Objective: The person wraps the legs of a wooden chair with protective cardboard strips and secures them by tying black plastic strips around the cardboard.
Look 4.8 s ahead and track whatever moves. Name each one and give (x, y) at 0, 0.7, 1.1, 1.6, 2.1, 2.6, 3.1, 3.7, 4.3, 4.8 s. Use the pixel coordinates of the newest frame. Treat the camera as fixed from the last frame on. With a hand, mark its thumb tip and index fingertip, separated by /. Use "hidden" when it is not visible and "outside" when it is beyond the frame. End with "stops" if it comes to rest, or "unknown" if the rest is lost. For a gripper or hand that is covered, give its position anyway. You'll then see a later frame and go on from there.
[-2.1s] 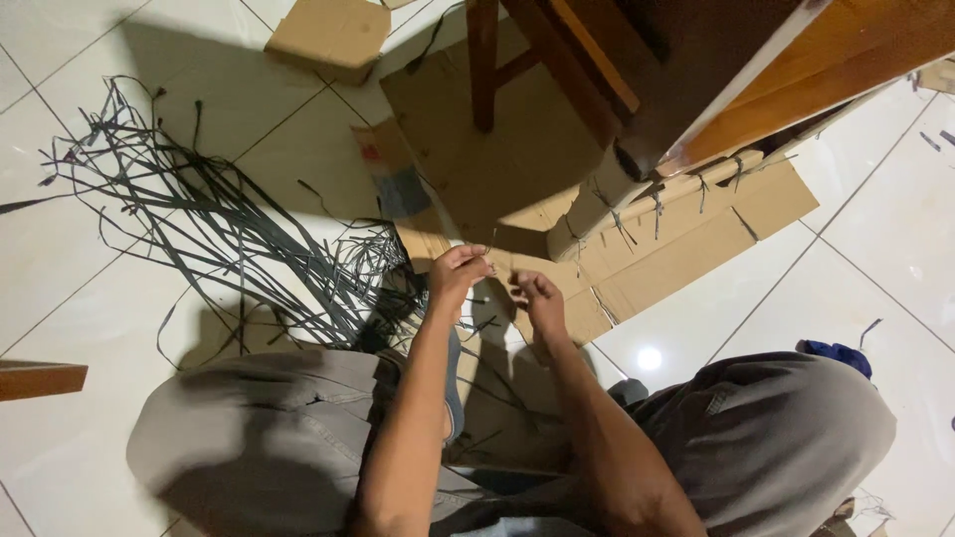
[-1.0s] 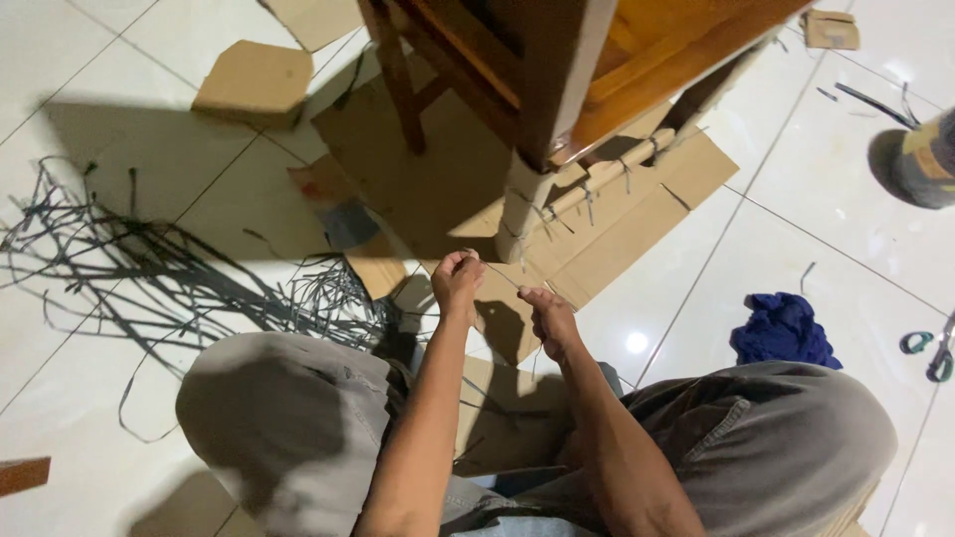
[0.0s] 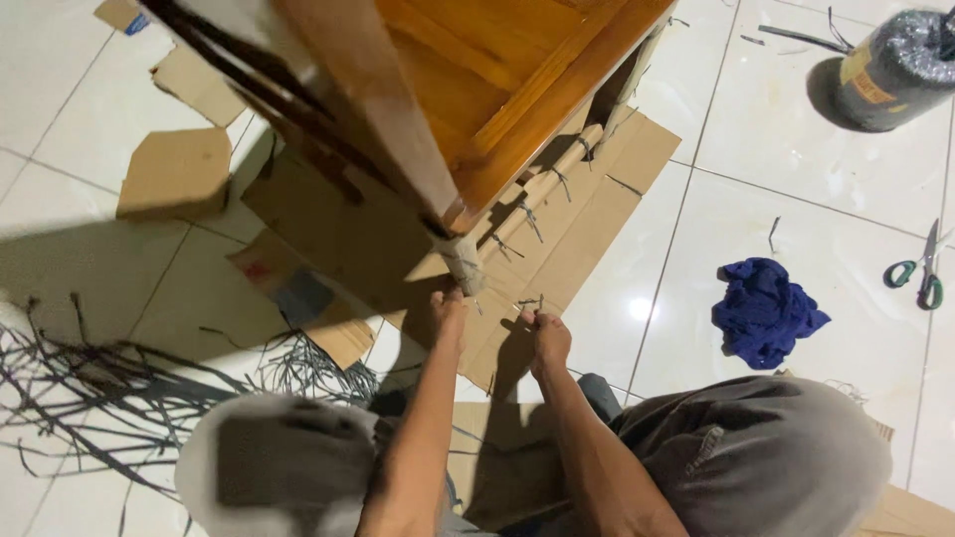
black plastic tie strip: (498, 303) (474, 304) (465, 313) (472, 310) (473, 311) stops
left hand: (461, 291)/(447, 290) (461, 303)/(453, 309) (463, 297)/(453, 298) (450, 300)/(441, 302) (454, 315)/(453, 322) (474, 319)/(469, 317) (475, 327)/(470, 321) (466, 333)/(469, 325) (465, 332)/(471, 331) (461, 321)/(468, 317)
right hand: (540, 315)/(538, 315) (503, 283)/(499, 287) (493, 293)/(491, 296) (496, 300)/(492, 299) (487, 320)/(485, 320) (475, 341)/(473, 338) (482, 335)/(480, 332) (478, 318)/(481, 321) (482, 341)/(479, 331) (476, 323)/(479, 326)

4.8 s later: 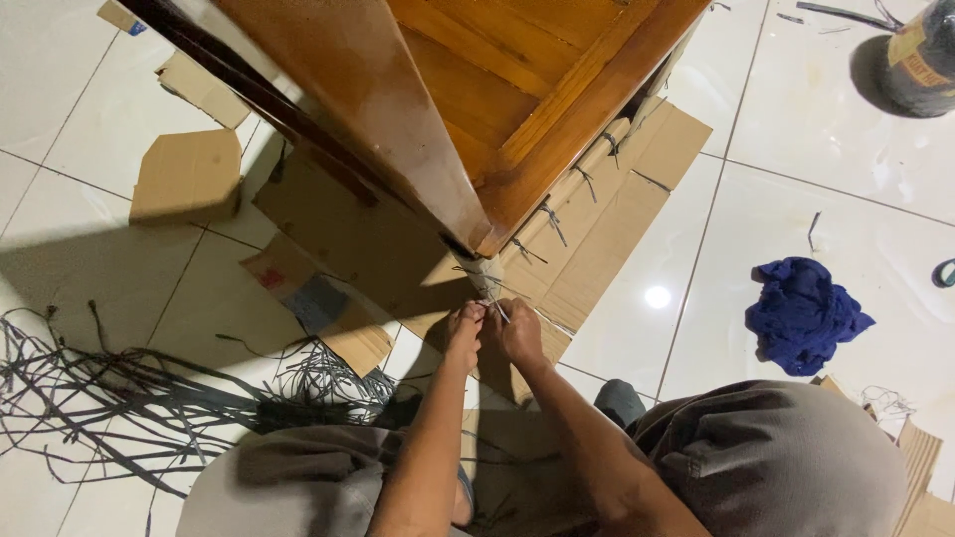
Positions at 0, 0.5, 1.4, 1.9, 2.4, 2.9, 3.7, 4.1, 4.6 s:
left hand: (476, 309)/(484, 305) (480, 304)/(480, 296) (465, 310)/(460, 313) (466, 306)/(464, 308) (473, 308)/(461, 311) (450, 312)/(459, 310) (485, 311)/(487, 314) (490, 319)/(489, 316) (490, 330)/(492, 316)
right hand: (492, 310)/(494, 313) (492, 309)/(491, 308) (511, 310)/(513, 304) (512, 325)/(515, 308) (500, 314)/(498, 314) (506, 311)/(495, 310) (488, 333)/(484, 333) (502, 320)/(499, 317) (499, 306)/(499, 309)

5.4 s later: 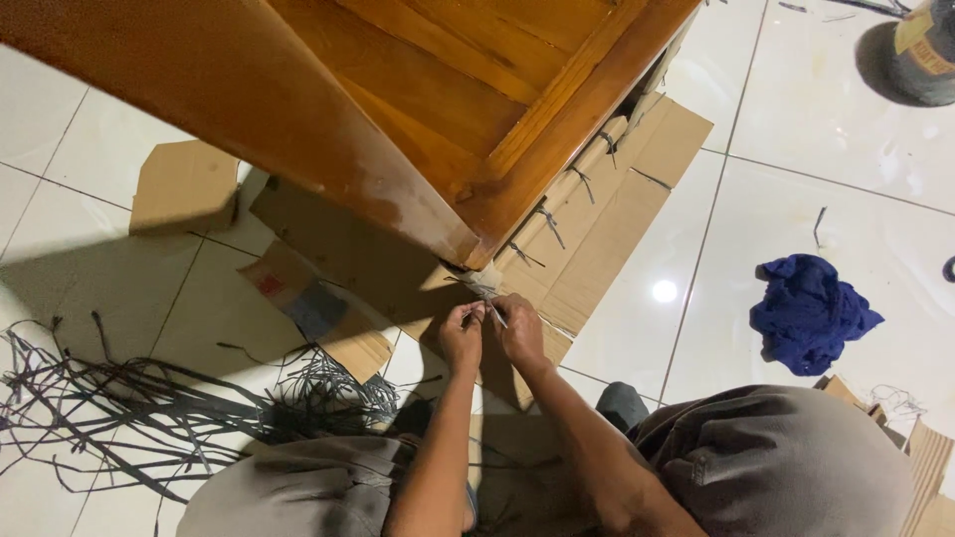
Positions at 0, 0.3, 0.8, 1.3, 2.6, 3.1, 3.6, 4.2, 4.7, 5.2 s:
right hand: (490, 311)/(488, 308) (488, 306)/(489, 305) (488, 305)/(492, 300) (490, 305)/(489, 299) (491, 310)/(489, 311) (497, 310)/(494, 309) (497, 311)/(495, 310) (501, 310)/(500, 308) (500, 320)/(501, 317) (504, 330)/(508, 331)

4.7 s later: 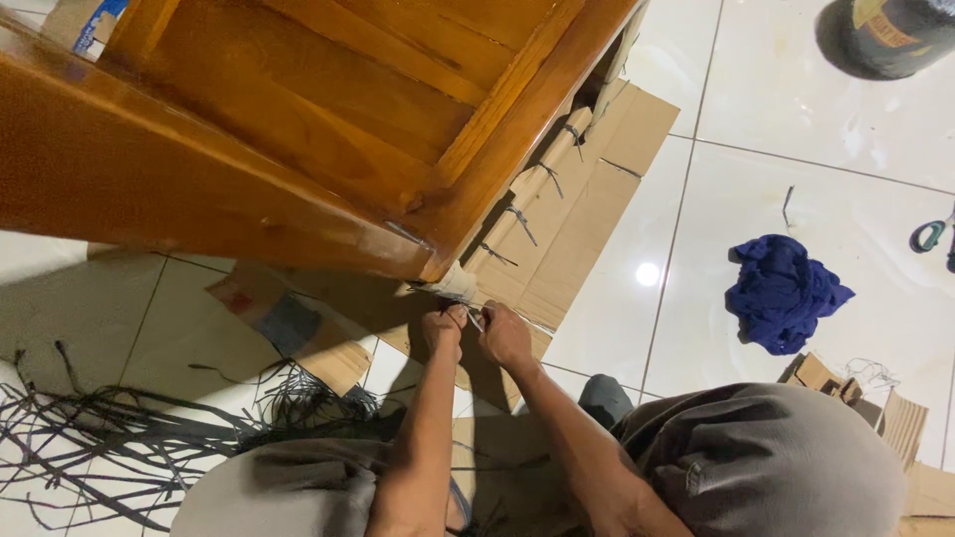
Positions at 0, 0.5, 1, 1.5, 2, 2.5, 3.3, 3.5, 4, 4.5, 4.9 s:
wooden chair: (321, 127) (321, 127) (321, 127) (321, 127) (321, 127) (302, 84) outside (291, 14) (323, 17) (385, 23) (405, 48)
black plastic tie strip: (472, 312) (467, 314) (464, 316) (419, 455) (419, 455) hidden hidden hidden hidden hidden hidden
left hand: (459, 307)/(457, 312) (460, 314)/(458, 320) (393, 312)/(402, 309) (225, 228)/(231, 220) (160, 187)/(140, 192) (153, 162)/(141, 167) (26, 88)/(49, 60) outside/(38, 46) (2, 59)/(64, 76) (177, 225)/(204, 251) (298, 304)/(282, 268)
right hand: (482, 322)/(483, 318) (486, 332)/(491, 332) (509, 307)/(512, 317) (391, 370)/(431, 271) (363, 333)/(376, 265) (372, 308)/(390, 231) (453, 237)/(516, 176) (399, 286)/(501, 216) (443, 256)/(545, 184) (598, 119)/(695, 17) (681, 16)/outside

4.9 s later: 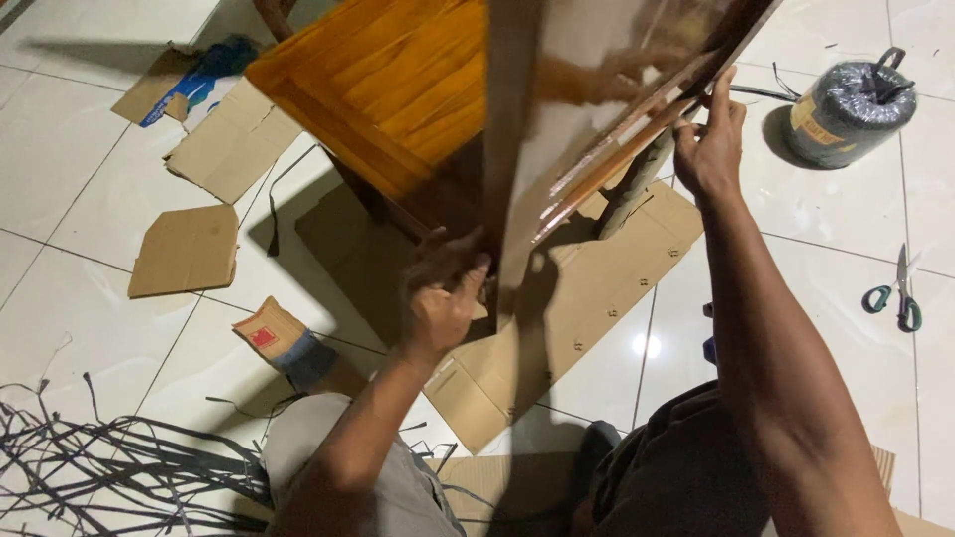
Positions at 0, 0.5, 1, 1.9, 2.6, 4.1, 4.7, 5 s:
wooden chair: (500, 127) (500, 135) (513, 135) (549, 147) stops
plain curled cardboard strip: hidden hidden hidden hidden (750, 487) (699, 456) (680, 471) (716, 407)
cardboard strip with green print: hidden hidden hidden hidden (813, 503) (846, 470) (792, 457) outside
left hand: (482, 265)/(481, 238) (507, 267)/(495, 236) (525, 265)/(512, 239) (638, 298)/(631, 294) (863, 452)/(865, 446) (803, 419)/(786, 357) (780, 409)/(753, 385) (772, 356)/(731, 332)
right hand: (685, 119)/(730, 63) (623, 170)/(644, 135) (616, 177)/(642, 144) (681, 275)/(680, 258) (796, 466)/(797, 462) (827, 386)/(815, 354) (794, 387)/(783, 369) outside

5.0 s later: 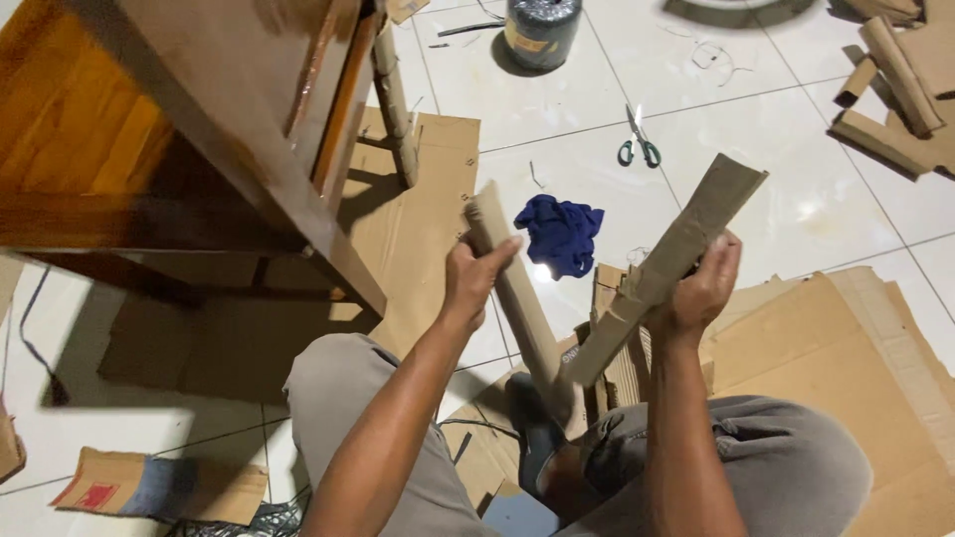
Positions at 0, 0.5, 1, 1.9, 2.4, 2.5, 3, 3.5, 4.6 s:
plain curled cardboard strip: (522, 306) (511, 281) (444, 291) (356, 277) (368, 265) (366, 271) (368, 266) (366, 281) (375, 289)
cardboard strip with green print: (667, 268) (560, 292) (460, 285) stops
left hand: (526, 242)/(503, 239) (513, 250)/(492, 237) (444, 281)/(435, 263) (370, 282)/(345, 274) (388, 266)/(390, 282) (387, 268)/(388, 271) (384, 274)/(387, 283) (381, 273)/(379, 274) (396, 292)/(393, 315)
right hand: (713, 242)/(689, 232) (586, 292)/(596, 275) (449, 305)/(459, 278) (361, 292)/(361, 251) (376, 280)/(376, 254) (371, 284)/(368, 254) (380, 283)/(373, 253) (376, 296)/(376, 264) (392, 315)/(406, 281)

